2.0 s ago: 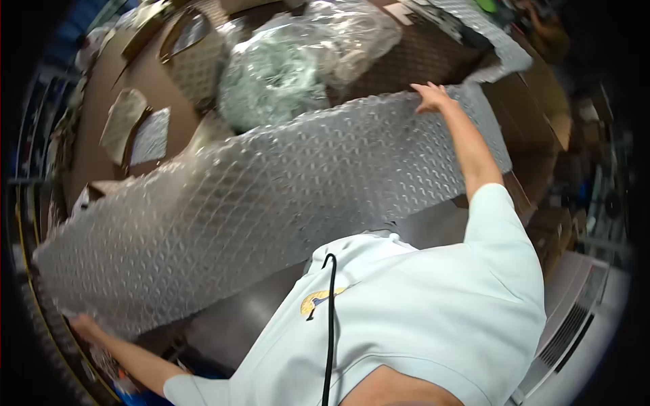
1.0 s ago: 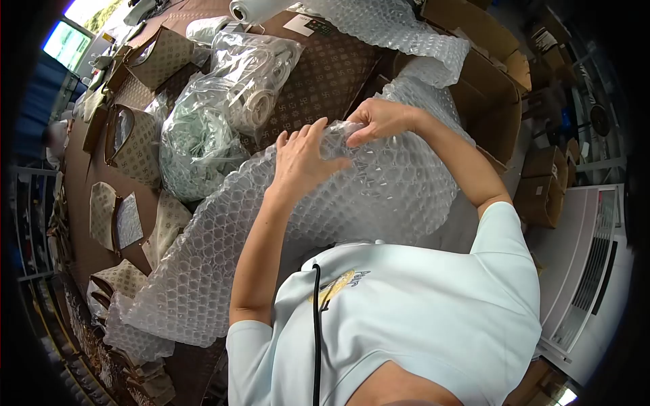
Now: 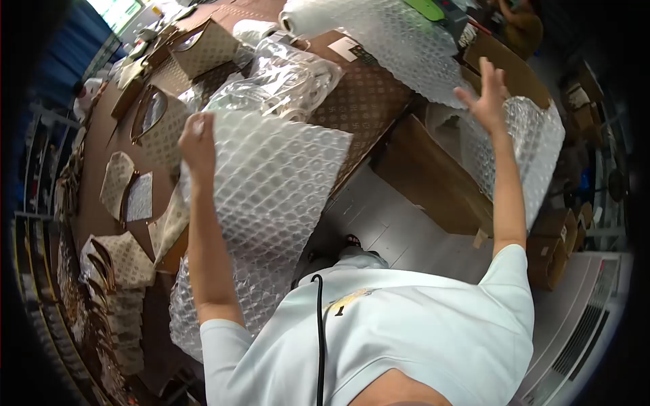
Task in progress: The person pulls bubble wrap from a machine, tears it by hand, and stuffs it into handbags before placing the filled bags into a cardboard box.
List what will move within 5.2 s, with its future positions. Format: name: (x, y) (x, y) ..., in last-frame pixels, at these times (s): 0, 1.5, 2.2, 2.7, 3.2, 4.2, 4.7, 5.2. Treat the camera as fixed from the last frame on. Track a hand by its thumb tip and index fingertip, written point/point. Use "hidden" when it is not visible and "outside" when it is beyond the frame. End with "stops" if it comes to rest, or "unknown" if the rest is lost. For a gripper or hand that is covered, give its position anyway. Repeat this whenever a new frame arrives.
clear bubble wrap sheet: (259, 218) (217, 188) (160, 223) (152, 234) (189, 285) (216, 257) (215, 222) (145, 230)
left hand: (210, 112)/(204, 113) (237, 302)/(239, 301) (180, 302)/(183, 291) (168, 306)/(168, 294) (193, 345)/(191, 343) (185, 315)/(185, 312) (177, 285)/(178, 285) (194, 248)/(171, 239)
right hand: (454, 90)/(485, 58) outside (163, 203)/(159, 182) (184, 321)/(167, 308) (203, 261)/(178, 238) (241, 214)/(255, 204) (260, 172)/(279, 152) (179, 272)/(163, 225)

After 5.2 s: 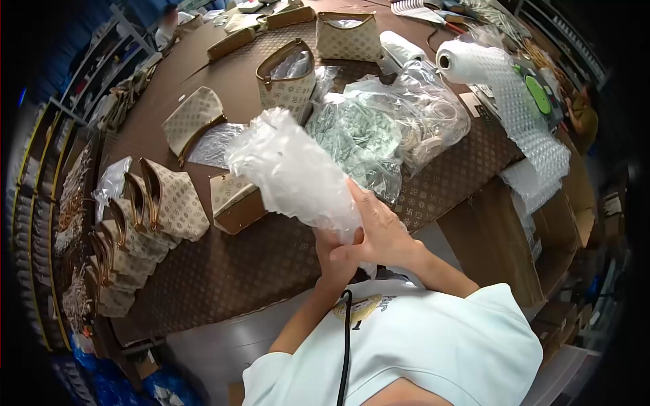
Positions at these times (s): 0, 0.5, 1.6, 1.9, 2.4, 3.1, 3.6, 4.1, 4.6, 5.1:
clear bubble wrap sheet: (300, 178) (351, 232) (355, 239) (340, 198) (352, 185) (376, 182) (359, 253) (357, 278) (373, 273) (376, 270)
beige patterned handbag with tan trim: (239, 201) (239, 201) (239, 201) (239, 201) (239, 201) (239, 201) (248, 187) (287, 225) (314, 235) (331, 242)
left hand: (361, 224)/(328, 203) (311, 245)/(298, 218) (321, 275)/(313, 264) (341, 216)/(326, 206) (367, 213)/(353, 197) (385, 224)/(375, 203) (254, 210)/(254, 195) (283, 238)/(283, 222) (280, 207)/(275, 198) (291, 239)/(290, 238)
right hand: (337, 245)/(350, 183) (392, 222)/(370, 187) (409, 227)/(415, 206) (355, 196)/(370, 173) (359, 220)/(385, 164) (390, 168)/(391, 154) (355, 254)/(351, 204) (339, 283)/(316, 242) (346, 283)/(321, 246) (346, 283)/(320, 228)

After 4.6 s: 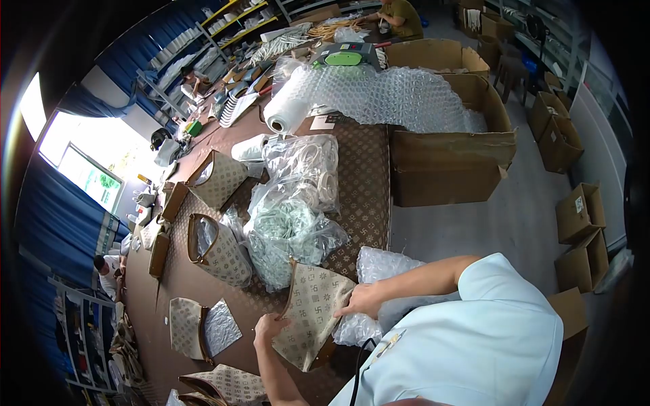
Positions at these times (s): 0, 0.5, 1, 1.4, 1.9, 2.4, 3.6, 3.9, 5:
clear bubble wrap sheet: (384, 289) (373, 287) (382, 274) (396, 275) (337, 315) (331, 307) (239, 354) (234, 353) (248, 351)
beige patterned handbag with tan trim: (310, 313) (306, 304) (326, 298) (309, 307) (287, 317) (293, 332) (267, 373) (270, 371) (283, 360)
left hand: (288, 322)/(281, 321) (308, 330)/(307, 330) (319, 320)/(309, 313) (265, 321)/(263, 315) (289, 334)/(287, 336) (295, 337)/(285, 330) (230, 376)/(217, 378) (229, 377)/(212, 374) (273, 363)/(260, 370)
right hand: (378, 315)/(335, 315) (368, 315)/(312, 306) (374, 308)/(339, 306) (389, 295)/(354, 294) (311, 305)/(309, 298) (291, 311)/(289, 318) (293, 335)/(251, 313) (268, 338)/(225, 326) (257, 340)/(240, 327)

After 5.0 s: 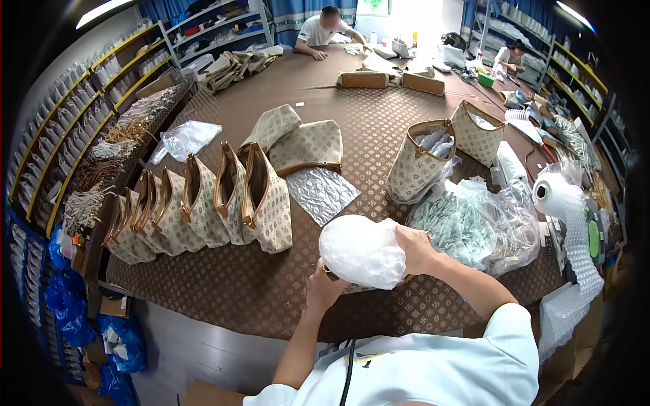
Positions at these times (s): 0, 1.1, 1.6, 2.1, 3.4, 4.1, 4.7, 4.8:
clear bubble wrap sheet: (363, 251) (374, 272) (400, 306) (392, 296) (392, 305) (382, 310) (350, 295) (347, 301)
beige patterned handbag with tan trim: (350, 282) (396, 298) (398, 294) (391, 303) (393, 291) (380, 294) (353, 289) (349, 292)
left hand: (345, 273)/(327, 257) (337, 267)/(344, 254) (370, 287)/(376, 274) (364, 289)/(363, 283) (364, 261)/(358, 254) (344, 267)/(347, 251) (312, 273)/(305, 260) (321, 287)/(300, 274)
right hand: (383, 260)/(392, 235) (395, 281)/(393, 255) (369, 297)/(366, 288) (346, 299)/(343, 297) (366, 289)/(387, 276) (366, 288)/(371, 272) (361, 301)/(357, 262) (360, 308)/(354, 273)

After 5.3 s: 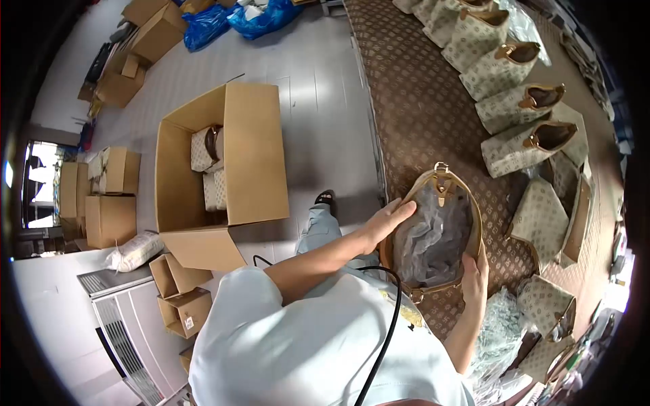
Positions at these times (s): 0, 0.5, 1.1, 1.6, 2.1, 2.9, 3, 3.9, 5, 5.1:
beige patterned handbag with tan trim: (434, 233) (223, 101) (207, 133) hidden hidden hidden hidden hidden hidden hidden
beige patterned handbag with tan trim: (523, 147) (523, 147) (523, 147) (523, 147) (529, 147) (474, 220) (488, 227) (461, 348) hidden hidden
left hand: (419, 206)/(418, 195) (220, 116)/(229, 115) (220, 144)/(206, 141) (213, 141)/(210, 140) (301, 106)/(305, 97) (506, 179)/(518, 189) (520, 203)/(532, 208) (413, 353)/(423, 363) outside outside
right hand: (465, 256)/(471, 233) (220, 137)/(214, 129) (296, 152)/(298, 153) (341, 149)/(349, 148) (517, 144)/(526, 148) (427, 253)/(427, 253) (441, 241)/(440, 242) (327, 404)/outside outside outside

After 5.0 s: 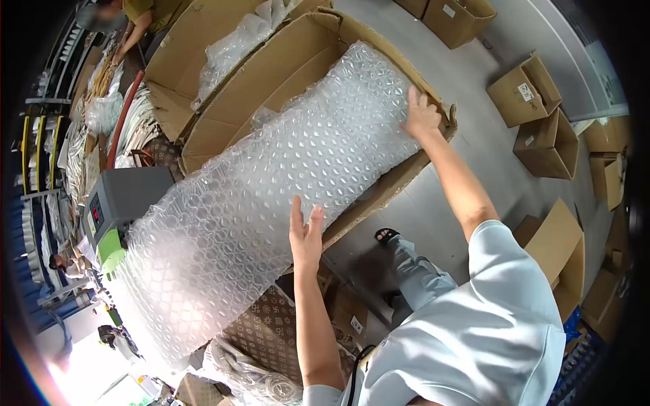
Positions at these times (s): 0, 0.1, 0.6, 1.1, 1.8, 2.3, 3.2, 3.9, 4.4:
long bubble wrap strip: (295, 167) (295, 167) (270, 197) (271, 211) (282, 120) (301, 346) (281, 312) (262, 225) (282, 159)
left hand: (314, 210)/(297, 198) (311, 213)/(293, 205) (229, 290)/(204, 290) (218, 335)/(188, 339) (200, 267)/(187, 221) outside (313, 405)/(276, 391) (304, 299)/(268, 274) (341, 141)/(309, 126)
right hand: (404, 128)/(415, 93) (408, 123)/(420, 102) (329, 156)/(330, 145) (382, 112)/(391, 119) (362, 219)/(322, 215) (378, 163)/(389, 151) (351, 120)/(347, 119) (400, 122)/(401, 121) (397, 120)/(399, 119)

